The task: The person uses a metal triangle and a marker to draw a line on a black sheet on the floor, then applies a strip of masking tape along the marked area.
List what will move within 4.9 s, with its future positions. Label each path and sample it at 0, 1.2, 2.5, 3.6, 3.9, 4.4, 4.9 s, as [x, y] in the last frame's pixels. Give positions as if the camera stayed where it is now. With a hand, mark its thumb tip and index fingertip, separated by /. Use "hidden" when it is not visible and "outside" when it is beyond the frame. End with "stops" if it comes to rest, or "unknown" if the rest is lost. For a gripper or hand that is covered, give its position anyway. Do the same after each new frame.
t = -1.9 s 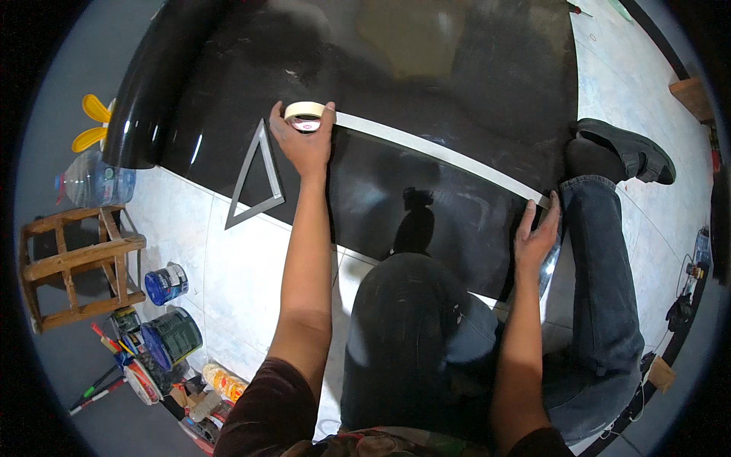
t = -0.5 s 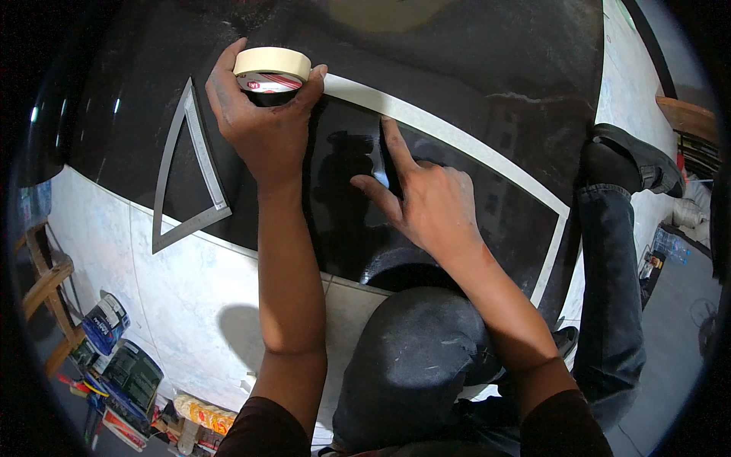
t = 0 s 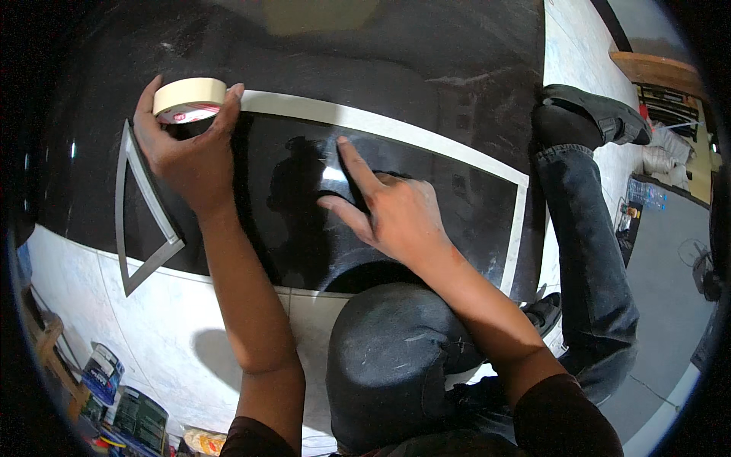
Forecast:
roll of masking tape: [190, 99] [190, 99] [191, 100] [191, 99] [189, 97] [198, 96] [205, 91]
left hand: [238, 89]/[163, 81] [242, 87]/[165, 81] [231, 90]/[166, 78] [240, 84]/[165, 77] [239, 83]/[164, 76] [247, 89]/[169, 80] [247, 87]/[178, 73]
right hand: [329, 204]/[355, 137] [403, 189]/[440, 155] [508, 206]/[530, 199] [486, 177]/[523, 180] [483, 184]/[522, 178] [487, 178]/[521, 182] [476, 184]/[525, 176]

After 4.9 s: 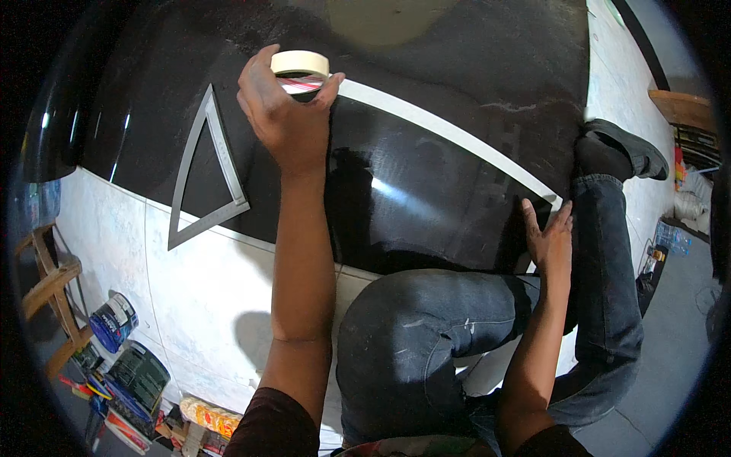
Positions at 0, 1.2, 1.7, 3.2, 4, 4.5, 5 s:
roll of masking tape: [300, 71] [295, 68] [294, 68] [293, 75] [274, 82] [280, 80] [285, 76]
left hand: [338, 78]/[280, 48] [344, 69]/[269, 55] [343, 68]/[267, 58] [345, 76]/[272, 62] [331, 68]/[249, 66] [328, 75]/[253, 64] [333, 74]/[266, 63]
right hand: [523, 201]/[565, 201] [376, 206]/[400, 137] [355, 196]/[390, 125] [373, 178]/[407, 117] [375, 178]/[415, 112] [375, 180]/[415, 118] [392, 182]/[439, 124]

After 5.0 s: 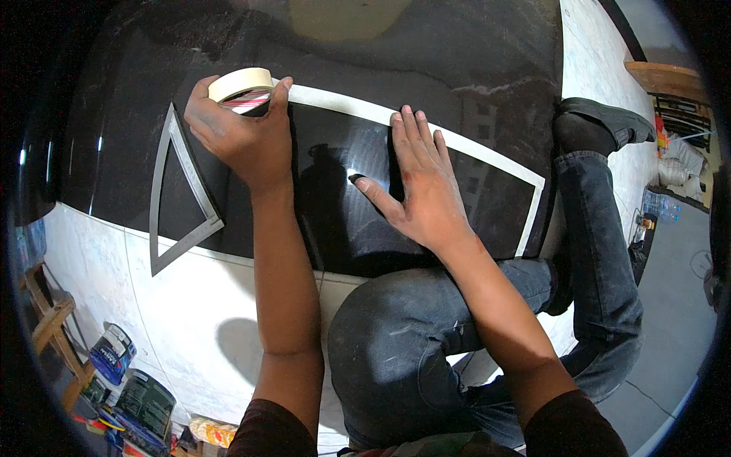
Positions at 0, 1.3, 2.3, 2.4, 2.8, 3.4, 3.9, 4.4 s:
left hand: [290, 80]/[220, 79] [288, 76]/[214, 78] [285, 79]/[218, 79] [285, 79]/[218, 76] [285, 78]/[218, 74] [283, 80]/[219, 73] [283, 75]/[211, 76] [272, 79]/[202, 78]
right hand: [360, 183]/[404, 117] [343, 178]/[377, 109] [345, 180]/[377, 113] unknown

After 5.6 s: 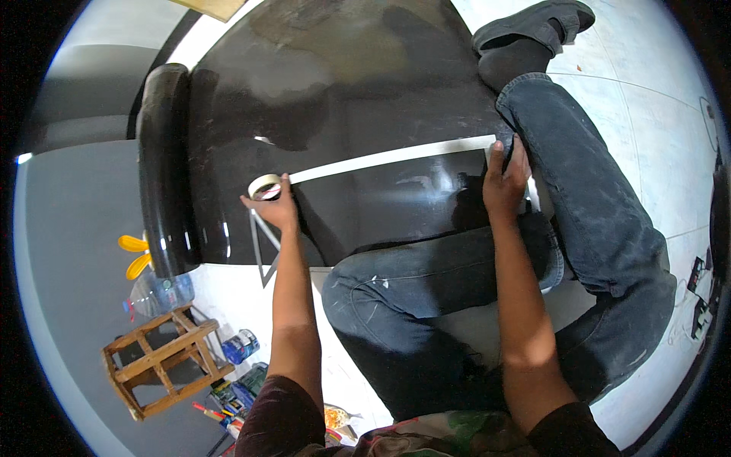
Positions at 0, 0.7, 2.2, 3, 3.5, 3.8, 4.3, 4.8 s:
metal triangle ruler: [265, 246] [265, 246] [265, 246] [254, 261] [289, 231] [399, 150] [387, 28] [479, 164]
left hand: [287, 176]/[242, 198] [298, 173]/[252, 207] [316, 182]/[301, 170] [245, 271]/[249, 274] [221, 185]/[231, 178] [346, 81]/[353, 81] [300, 133]/[360, 122] [458, 160]/[478, 137]
right hand: [497, 143]/[516, 135] [486, 145]/[513, 133] [509, 140]/[518, 133] [505, 149]/[525, 135] [410, 163]/[410, 94] [460, 133]/[457, 132] [470, 47]/[459, 43] [467, 64]/[467, 75]

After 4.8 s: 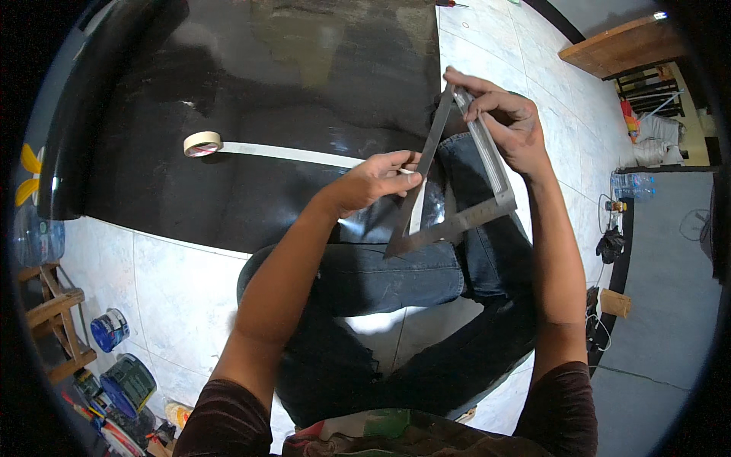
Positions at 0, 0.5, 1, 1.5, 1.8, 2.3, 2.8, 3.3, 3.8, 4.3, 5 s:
metal triangle ruler: [452, 183] [406, 134] [410, 137] [404, 139] [403, 142] [399, 144] stops
left hand: [419, 177]/[429, 166] [373, 131]/[371, 129] [342, 148]/[344, 142] [332, 145]/[333, 139] [331, 151]/[331, 148] [327, 153]/[326, 149] [328, 151]/[327, 148] [329, 153]/[328, 148] [319, 155]/[322, 147] [323, 160]/[323, 152] [325, 162]/[324, 155]
right hand: [471, 116]/[466, 122] [428, 129]/[423, 125] [430, 137]/[431, 132] [421, 140]/[426, 139] [421, 141]/[426, 139] [418, 142]/[422, 139] [418, 145]/[425, 143] stops

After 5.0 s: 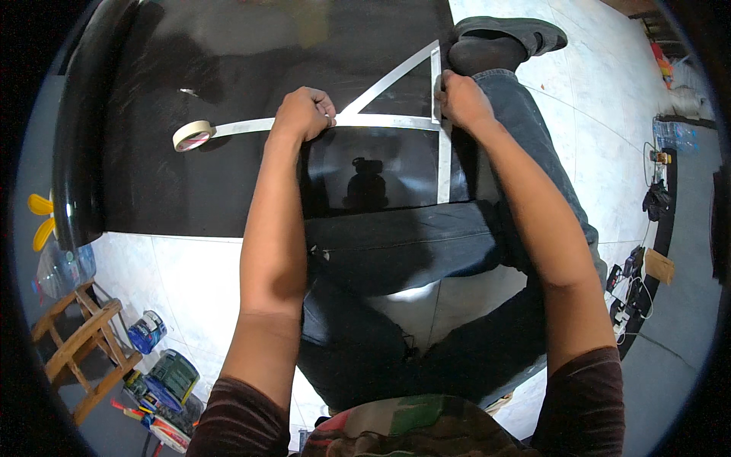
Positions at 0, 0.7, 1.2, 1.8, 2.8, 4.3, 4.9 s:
left hand: [330, 123]/[328, 116] [322, 121]/[324, 118] [322, 124]/[321, 118] [319, 125]/[321, 121] [334, 109]/[335, 110] [315, 117]/[320, 116] [330, 121]/[331, 116]
right hand: [440, 93]/[448, 85] [438, 89]/[443, 84] [438, 69]/[451, 66] [520, 113]/[539, 110] [546, 103]/[559, 89] [470, 131]/[480, 130] [485, 138]/[488, 137]

